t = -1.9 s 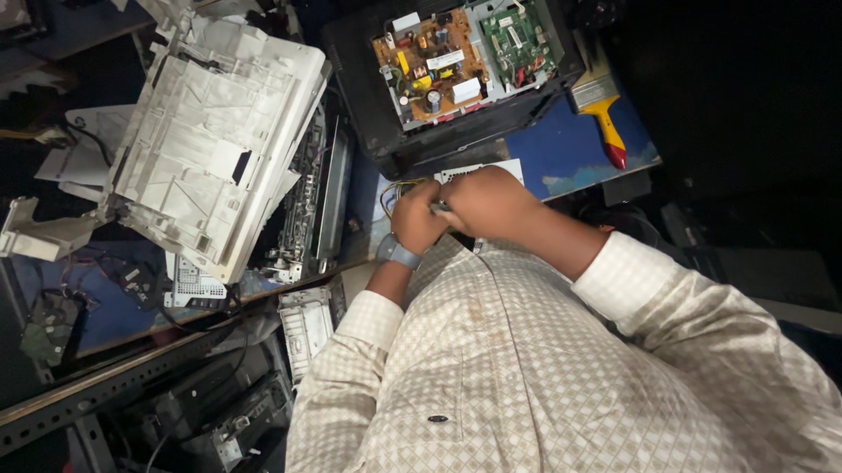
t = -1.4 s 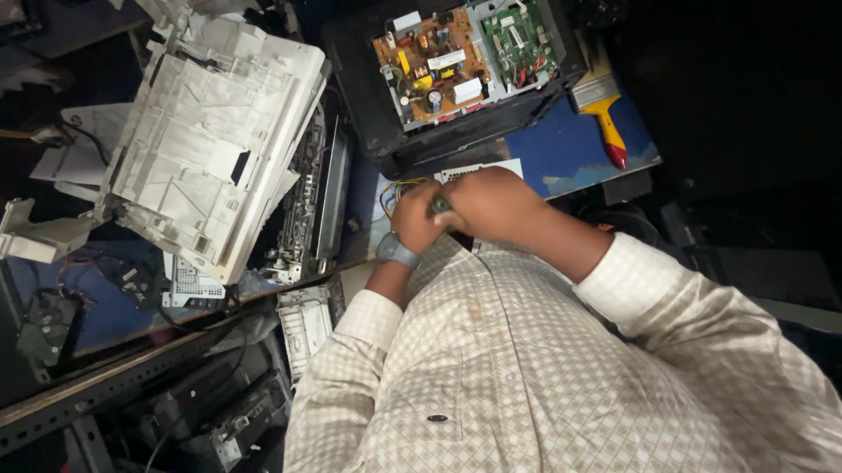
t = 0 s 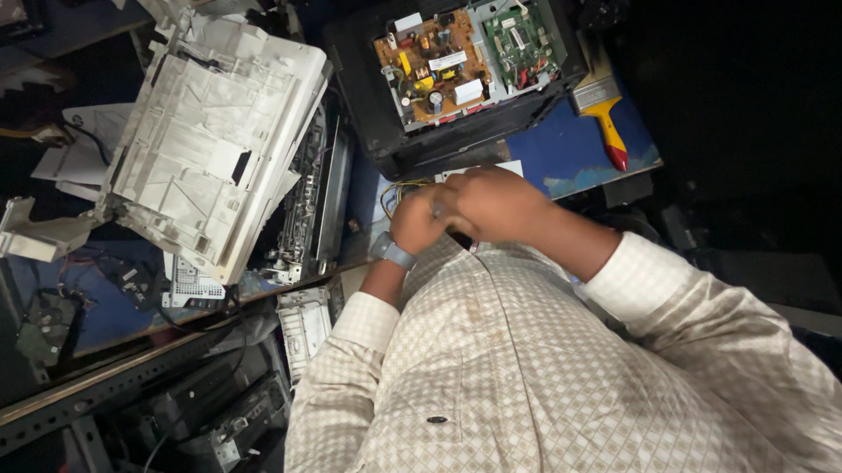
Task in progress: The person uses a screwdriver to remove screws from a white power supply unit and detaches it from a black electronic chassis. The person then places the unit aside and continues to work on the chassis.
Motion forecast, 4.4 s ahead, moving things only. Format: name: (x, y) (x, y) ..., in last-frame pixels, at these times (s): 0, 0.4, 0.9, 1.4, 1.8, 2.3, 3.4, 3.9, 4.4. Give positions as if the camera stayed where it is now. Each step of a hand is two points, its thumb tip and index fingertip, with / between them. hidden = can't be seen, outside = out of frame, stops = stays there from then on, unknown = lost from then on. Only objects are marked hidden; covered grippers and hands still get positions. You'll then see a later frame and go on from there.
green-handled screwdriver: (439, 210) (440, 211) (441, 209) (439, 210) (441, 212) (446, 216) (416, 236) (419, 236) (446, 203)
left hand: (455, 212)/(454, 195) (457, 207)/(453, 181) (457, 207)/(448, 188) (452, 212)/(452, 192) (455, 214)/(454, 200) (464, 219)/(441, 214) (435, 225)/(414, 234) (437, 225)/(418, 232) (457, 207)/(449, 203)
right hand: (453, 220)/(447, 203) (453, 214)/(447, 204) (448, 216)/(452, 200) (449, 215)/(437, 196) (452, 222)/(435, 199) (467, 222)/(460, 198) (463, 216)/(471, 213) (475, 206)/(472, 201) outside

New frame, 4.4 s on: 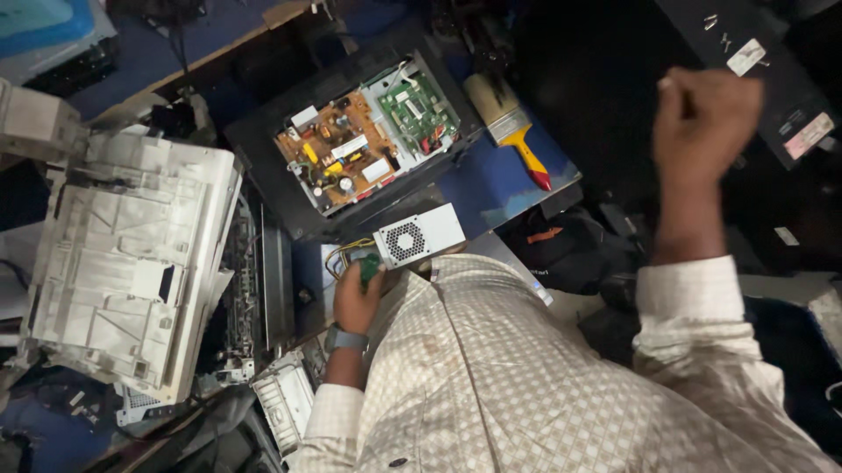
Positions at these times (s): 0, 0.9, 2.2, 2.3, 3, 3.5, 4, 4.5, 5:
green-handled screwdriver: (368, 269) (398, 243) (407, 251) (399, 253) (405, 228) (448, 204) (448, 207) stops
square metal fan grille: (403, 240) (403, 240) (507, 158) (515, 139) (511, 101) stops
left hand: (380, 271)/(371, 268) (410, 263)/(386, 221) (423, 254)/(411, 238) (412, 257)/(399, 242) (419, 234)/(417, 219) (451, 219)/(449, 209) stops
right hand: (665, 95)/(664, 87) (630, 108)/(630, 100) (517, 170)/(517, 171) (525, 151)/(523, 153) (479, 196)/(473, 184) (458, 209)/(451, 184) (456, 214)/(450, 190) stops

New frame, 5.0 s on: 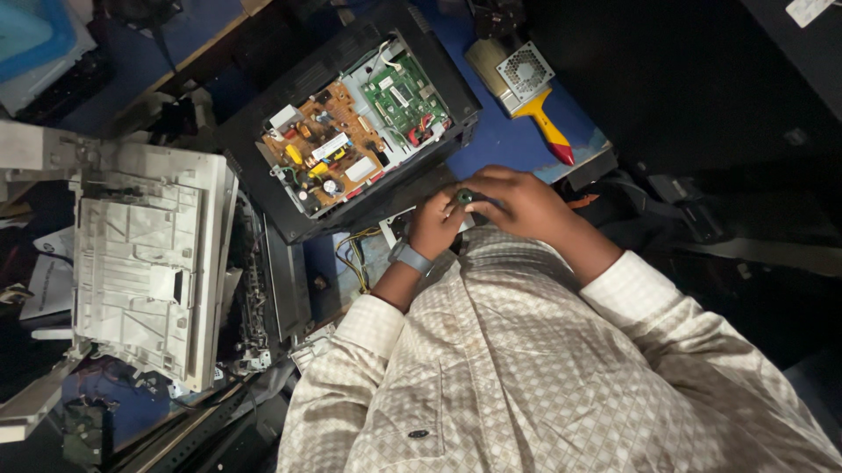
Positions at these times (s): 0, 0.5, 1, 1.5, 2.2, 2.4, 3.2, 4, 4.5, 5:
left hand: (466, 206)/(468, 190) (469, 207)/(468, 194) (469, 209)/(469, 194) (473, 210)/(467, 199) (464, 236)/(450, 191) (463, 237)/(450, 191) (481, 217)/(481, 204) (481, 209)/(485, 193) (483, 211)/(480, 202) (482, 212)/(474, 198)
right hand: (468, 213)/(461, 186) (472, 211)/(463, 188) (472, 213)/(462, 188) (464, 209)/(463, 208) (478, 193)/(489, 214) (474, 200)/(490, 214) (482, 216)/(464, 207) (488, 220)/(459, 215) (479, 220)/(460, 207) (483, 216)/(457, 196)

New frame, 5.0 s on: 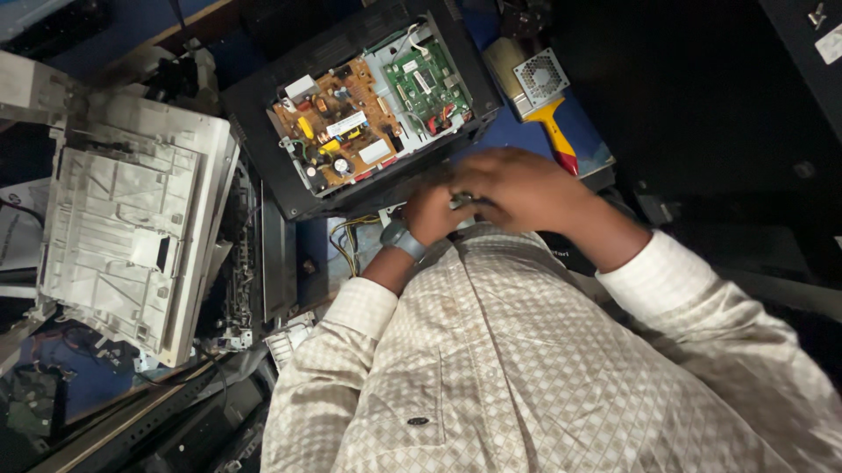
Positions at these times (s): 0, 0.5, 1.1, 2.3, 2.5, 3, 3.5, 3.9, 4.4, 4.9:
white power supply unit: (428, 221) (428, 221) (428, 221) (428, 221) (428, 221) (428, 221) (428, 221) (431, 216) (437, 216) (443, 234)
green-handled screwdriver: (462, 200) (441, 201) (445, 203) (397, 232) (389, 234) (392, 225) (466, 262) (513, 242) (522, 214) (512, 205)
left hand: (478, 209)/(472, 194) (464, 207)/(454, 199) (460, 208)/(455, 199) (413, 231)/(404, 225) (405, 234)/(396, 228) (409, 238)/(399, 225) (458, 265)/(461, 246) (425, 230)/(425, 203) (430, 242)/(423, 196) (430, 256)/(438, 231)
right hand: (483, 209)/(460, 186) (481, 219)/(478, 203) (471, 212)/(469, 201) outside outside (671, 112)/(660, 116) (475, 274)/(468, 258) (524, 257)/(526, 249) (520, 237)/(527, 240) (490, 241)/(491, 203)

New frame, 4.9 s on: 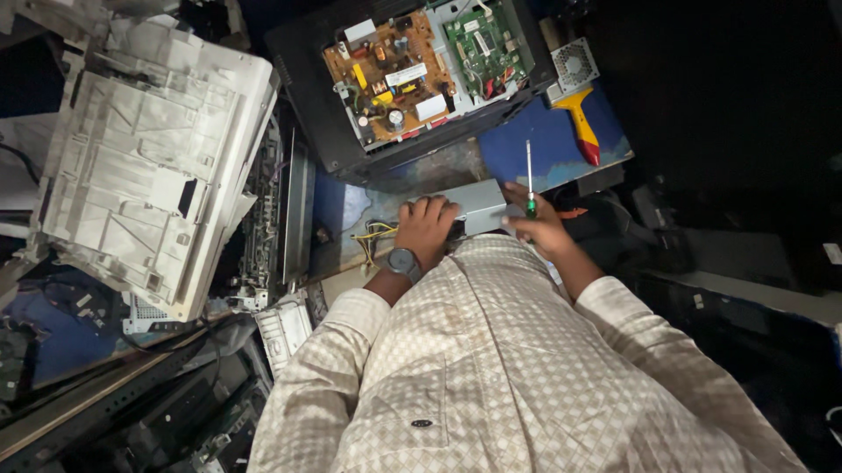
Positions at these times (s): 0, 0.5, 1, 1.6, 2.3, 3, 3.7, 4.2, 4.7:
white power supply unit: (463, 210) (463, 220) (451, 199) (445, 198) stops
green-handled screwdriver: (530, 191) (500, 196) (508, 185) (540, 171) (519, 168) (499, 174) stops
left hand: (445, 233)/(458, 207) (442, 241)/(435, 205) (433, 239)/(418, 190) (430, 228)/(417, 186) (428, 227)/(418, 185) (443, 222)/(422, 180) stops
right hand: (506, 223)/(508, 187) (487, 235)/(487, 196) (499, 204)/(503, 174) (538, 181)/(558, 156) (513, 177)/(527, 155) (520, 168)/(506, 174) (502, 176)/(500, 193) (492, 177)/(499, 173) (525, 187)/(504, 178)

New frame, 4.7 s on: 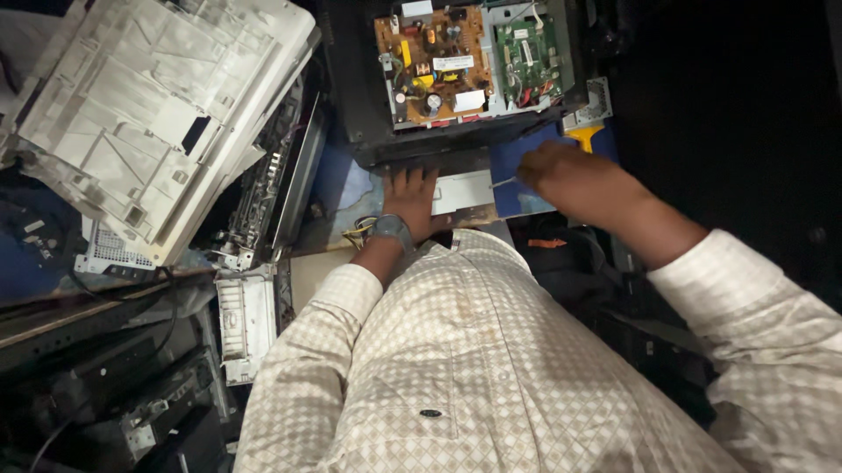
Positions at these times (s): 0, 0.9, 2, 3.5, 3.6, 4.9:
green-handled screwdriver: (518, 177) (510, 185) (504, 182) (487, 178) (479, 179) (423, 185)
left hand: (447, 218)/(438, 169) (516, 190)/(524, 163) (505, 185)/(519, 167) (502, 192)/(500, 178) (496, 191)/(492, 178) (432, 187)/(431, 179)
right hand: (547, 192)/(527, 180) (518, 185)/(509, 170) (533, 183)/(512, 164) (539, 189)/(531, 162) (519, 198)/(518, 173) (502, 200)/(501, 181)

